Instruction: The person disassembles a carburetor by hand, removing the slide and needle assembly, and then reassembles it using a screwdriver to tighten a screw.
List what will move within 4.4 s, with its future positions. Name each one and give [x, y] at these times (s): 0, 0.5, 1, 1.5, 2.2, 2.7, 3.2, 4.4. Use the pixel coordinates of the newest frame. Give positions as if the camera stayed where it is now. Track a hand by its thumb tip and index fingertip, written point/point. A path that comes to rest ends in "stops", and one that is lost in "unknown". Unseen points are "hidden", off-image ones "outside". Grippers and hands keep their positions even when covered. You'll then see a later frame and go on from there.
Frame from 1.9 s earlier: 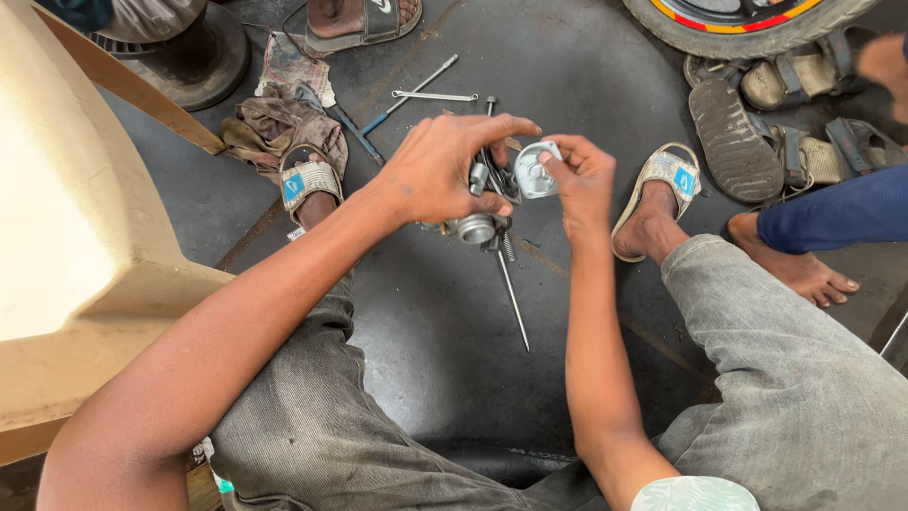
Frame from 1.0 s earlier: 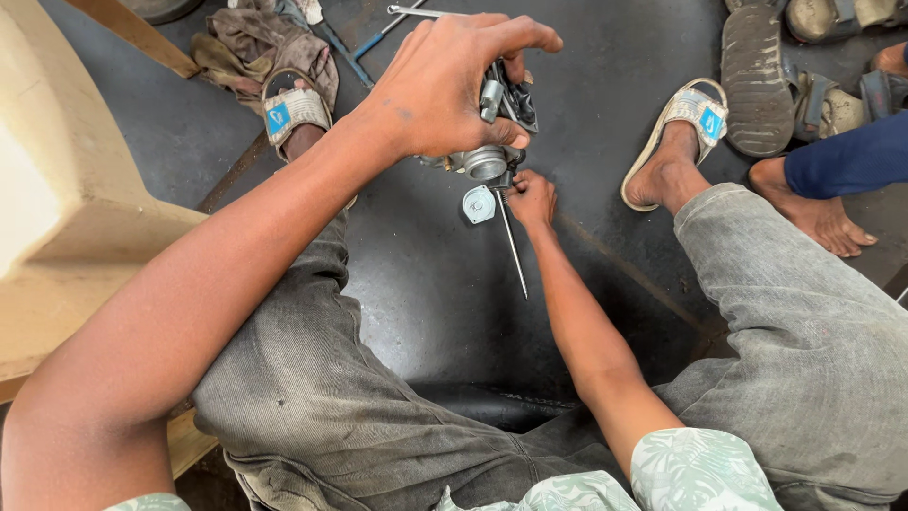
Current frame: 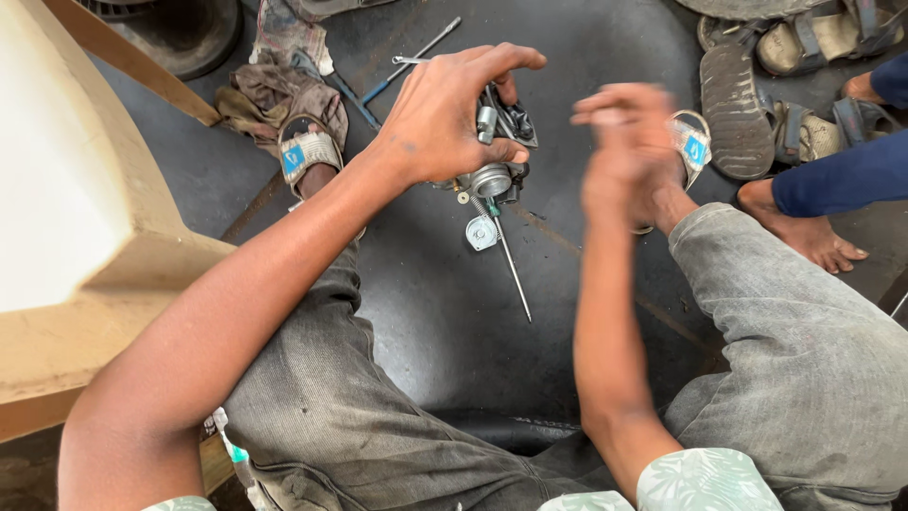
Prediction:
metal carburetor body: [498, 139] [501, 141] [507, 142] [509, 120] [509, 151] [510, 128] stops
diaphragm slide with needle: hidden [522, 119] [526, 123] [526, 102] [537, 115] [542, 122] [552, 121] [537, 129]
left hand: [521, 163]/[540, 58] [525, 163]/[546, 51] [527, 165]/[544, 53] [534, 157]/[530, 25] [529, 188]/[559, 77] [519, 180]/[531, 66] [505, 169]/[538, 70] [508, 178]/[531, 85]
right hand: [602, 120]/[609, 101] [620, 270]/[609, 257] [622, 212]/[606, 201] [536, 9]/[522, 0] [523, 140]/[510, 128] [534, 120]/[522, 102] [541, 126]/[515, 87] [529, 135]/[521, 114]

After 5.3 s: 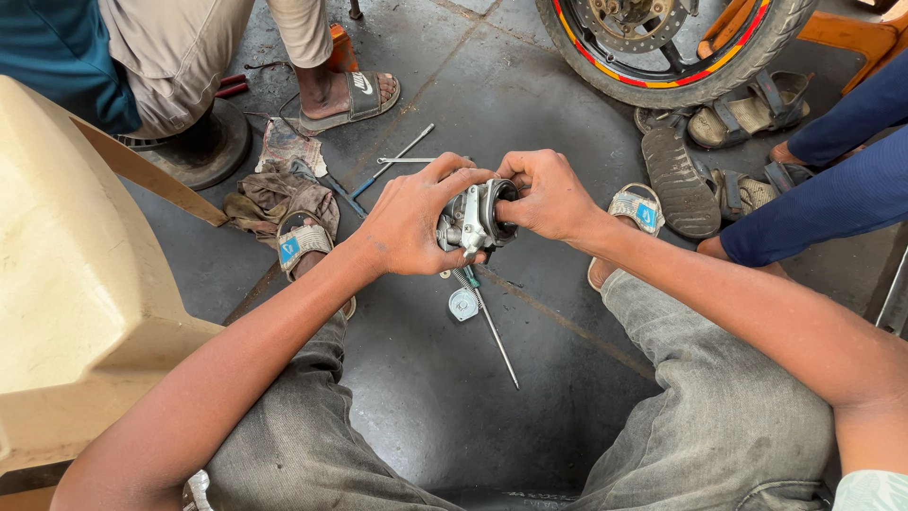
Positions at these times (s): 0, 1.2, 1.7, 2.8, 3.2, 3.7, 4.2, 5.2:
metal carburetor body: [472, 219] [472, 220] [473, 221] [466, 203] [466, 198] [464, 210] [466, 209] [465, 180]
diaphragm slide with needle: [502, 209] [499, 218] [501, 216] [487, 193] [487, 188] [485, 203] [485, 207] [485, 169]
left hand: [476, 259]/[494, 175] [459, 257]/[496, 186] [473, 257]/[493, 176] [476, 243]/[488, 167] [471, 241]/[481, 162] [479, 247]/[484, 153] [471, 244]/[487, 171] [481, 222]/[469, 126]
right hand: [492, 212]/[494, 195] [494, 209]/[493, 177] [491, 211]/[492, 176] [514, 161]/[519, 135] [477, 251]/[466, 120] [465, 284]/[445, 128] [467, 280]/[444, 121] [484, 187]/[493, 125]

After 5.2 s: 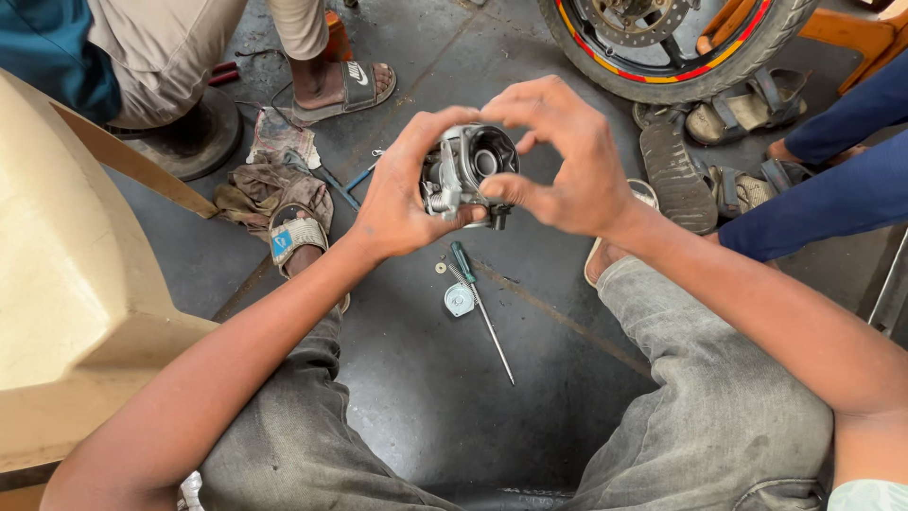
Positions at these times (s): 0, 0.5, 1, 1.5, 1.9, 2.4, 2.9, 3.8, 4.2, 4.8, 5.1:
metal carburetor body: [467, 173] [456, 173] [460, 182] [454, 185] [448, 176] [446, 179] [444, 177] [454, 174] [452, 174] [448, 173] [455, 181]
diaphragm slide with needle: [487, 162] [475, 158] [476, 181] [469, 180] [471, 166] [472, 170] [487, 167] [542, 134] [532, 126] [534, 116] [527, 145]
left hand: [482, 216]/[471, 117] [475, 217]/[445, 103] [480, 230]/[459, 121] [484, 238]/[467, 137] [479, 221]/[455, 129] [472, 220]/[460, 133] [477, 220]/[460, 128] [471, 220]/[460, 124] [470, 218]/[459, 127] [470, 218]/[453, 128] [470, 225]/[461, 143]
right hand: [487, 180]/[496, 116] [485, 208]/[488, 185] [506, 177]/[484, 139] [499, 176]/[480, 133] [473, 208]/[478, 169] [470, 225]/[468, 181] [481, 210]/[487, 175] [547, 142]/[575, 126] [540, 130]/[562, 113] [538, 117]/[551, 107] [531, 135]/[537, 136]

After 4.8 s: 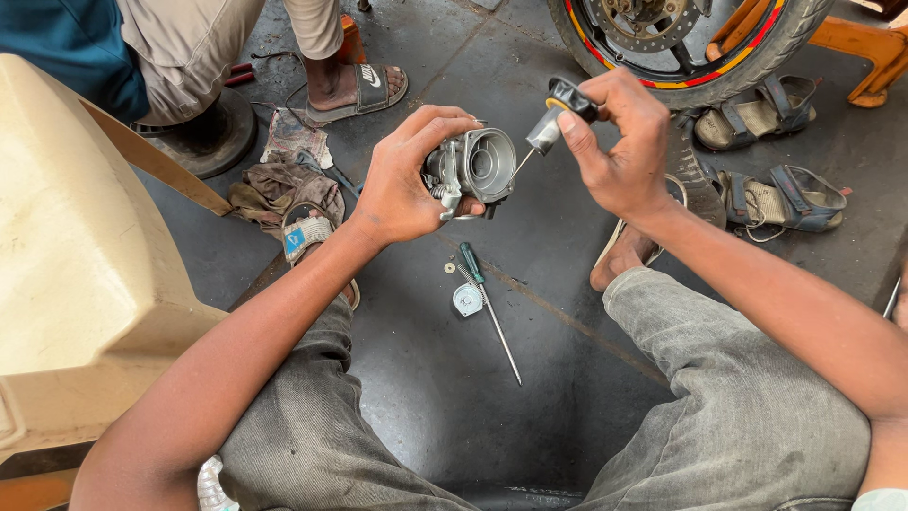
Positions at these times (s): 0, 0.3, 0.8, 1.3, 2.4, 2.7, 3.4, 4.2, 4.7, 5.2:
metal carburetor body: [470, 170] [474, 180] [479, 188] [487, 180] [466, 172] [464, 176] [521, 182] [522, 190] [540, 193] [542, 193]
diaphragm slide with needle: [558, 116] [545, 146] [543, 234] [517, 268] [512, 298] stops
left hand: [489, 215]/[476, 127] [488, 223]/[482, 142] [488, 227]/[487, 152] [492, 221]/[496, 141] [469, 164]/[467, 130] [461, 140]/[458, 118] [471, 154]/[505, 132] [490, 171]/[484, 139] [498, 178]/[486, 167] [496, 168]/[485, 161]
right hand: [560, 118]/[572, 109] [548, 136]/[554, 138] [545, 232]/[545, 218] [520, 270]/[520, 263] [518, 202]/[508, 163] [494, 217]/[501, 150] [586, 165]/[548, 150] [587, 179]/[547, 159] [607, 210]/[593, 161] [604, 217]/[600, 163]

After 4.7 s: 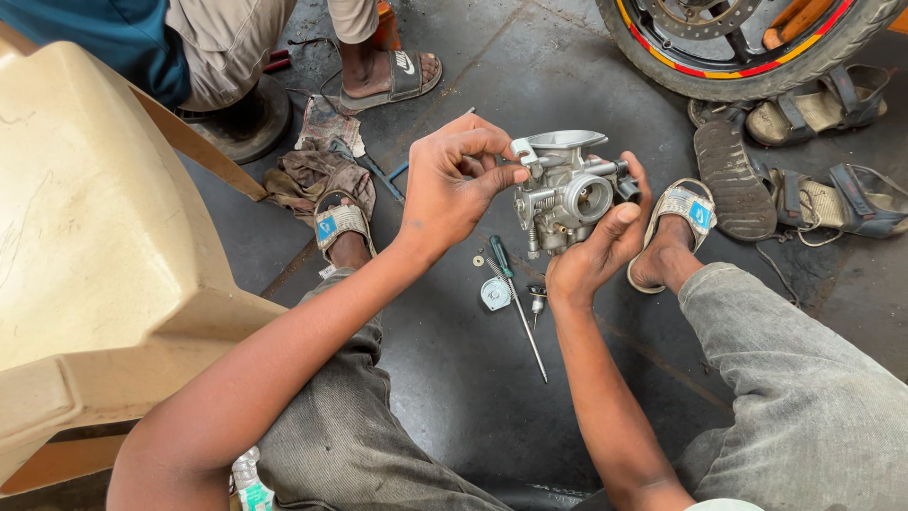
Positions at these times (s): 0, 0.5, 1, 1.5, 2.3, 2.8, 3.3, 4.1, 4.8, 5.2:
metal carburetor body: [567, 192] [570, 192] [560, 193] [513, 201] [513, 154] [520, 153] [511, 151] [494, 147] [482, 141] [487, 147]
left hand: [525, 176]/[513, 165] [523, 166]/[512, 159] [514, 168]/[504, 165] [525, 174]/[514, 110] [491, 144]/[462, 68] [527, 241]/[482, 73] [538, 221]/[477, 68] [532, 187]/[476, 88] [524, 183]/[462, 95] [526, 197]/[473, 102]
right hand: [637, 211]/[624, 159] [634, 218]/[631, 161] [616, 217]/[622, 161] [564, 178]/[524, 176] [523, 207]/[549, 140] [523, 209]/[568, 131] [537, 195]/[564, 133] [539, 193]/[546, 134] [506, 262]/[505, 250] [501, 284]/[503, 264]

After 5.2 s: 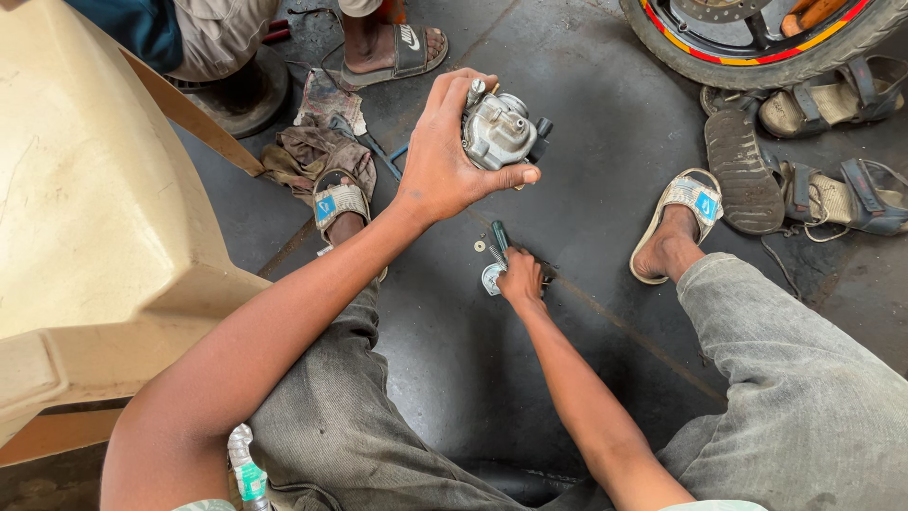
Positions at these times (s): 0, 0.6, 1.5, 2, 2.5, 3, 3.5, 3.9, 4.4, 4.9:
metal carburetor body: [501, 129] [502, 129] [502, 134] [502, 136] [502, 136] [501, 135] [501, 133] [499, 130] [505, 148] [537, 223]
green-handled screwdriver: [505, 253] [505, 253] [505, 253] [505, 253] [516, 299] [515, 303] [516, 289] [579, 188] outside [708, 113]
left hand: [539, 182]/[489, 82] [539, 180]/[493, 83] [539, 186]/[495, 88] [538, 187]/[495, 91] [540, 188]/[496, 92] [539, 188]/[496, 92] [537, 182]/[493, 91] [536, 175]/[489, 86] [533, 186]/[503, 103] [533, 220]/[538, 183]
right hand: [504, 273]/[507, 254] [509, 264]/[512, 258] [511, 280]/[512, 273] [510, 283]/[511, 274] [508, 286]/[511, 277] [500, 288]/[511, 281] [504, 268]/[511, 256] [572, 128]/[571, 141] outside [732, 8]/[703, 52]

